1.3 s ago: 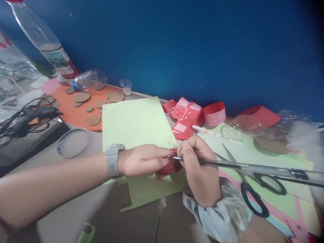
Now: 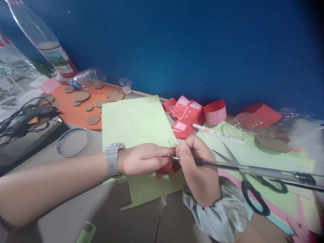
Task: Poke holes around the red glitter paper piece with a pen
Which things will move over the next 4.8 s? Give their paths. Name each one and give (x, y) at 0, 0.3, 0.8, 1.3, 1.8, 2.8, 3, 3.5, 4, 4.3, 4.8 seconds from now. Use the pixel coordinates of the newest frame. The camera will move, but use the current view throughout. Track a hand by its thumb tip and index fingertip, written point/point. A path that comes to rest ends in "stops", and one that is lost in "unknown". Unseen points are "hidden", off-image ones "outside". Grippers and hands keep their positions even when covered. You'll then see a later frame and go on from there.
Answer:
clear pen with black grip: (246, 169) (245, 172) (243, 171) (247, 171) (249, 177) (241, 172) (240, 171) (239, 170) stops

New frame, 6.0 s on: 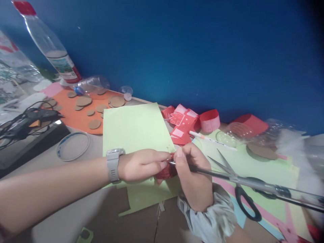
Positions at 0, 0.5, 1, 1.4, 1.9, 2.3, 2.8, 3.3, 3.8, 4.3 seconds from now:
clear pen with black grip: (246, 182) (241, 180) (241, 179) (239, 178) (238, 175) (239, 175) (237, 176) (240, 178) (238, 179) (235, 174)

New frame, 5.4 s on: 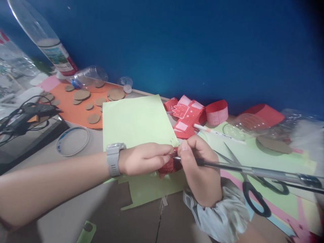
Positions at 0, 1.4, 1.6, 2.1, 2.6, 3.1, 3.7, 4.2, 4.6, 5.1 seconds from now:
clear pen with black grip: (246, 169) (252, 170) (252, 169) (249, 169) (247, 168) (246, 169) (244, 169) (242, 171) (244, 173) (255, 170)

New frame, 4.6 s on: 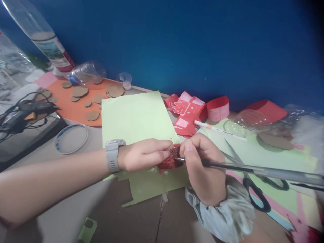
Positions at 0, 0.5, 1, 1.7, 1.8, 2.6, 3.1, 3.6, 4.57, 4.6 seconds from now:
clear pen with black grip: (246, 169) (257, 166) (254, 166) (253, 166) (254, 165) (253, 165) (252, 167) (251, 164) stops
left hand: (173, 153)/(166, 164) (172, 162)/(168, 166) stops

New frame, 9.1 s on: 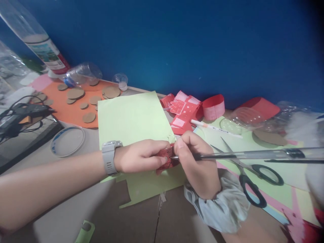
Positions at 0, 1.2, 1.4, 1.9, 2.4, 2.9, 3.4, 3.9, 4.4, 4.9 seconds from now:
clear pen with black grip: (246, 155) (250, 158) (248, 158) (244, 159) (247, 156) (252, 157) (265, 157) (258, 155) (251, 156) (250, 156)
left hand: (168, 160)/(164, 165) (166, 168)/(164, 165) (165, 168)/(164, 165) (165, 166)/(164, 164) stops

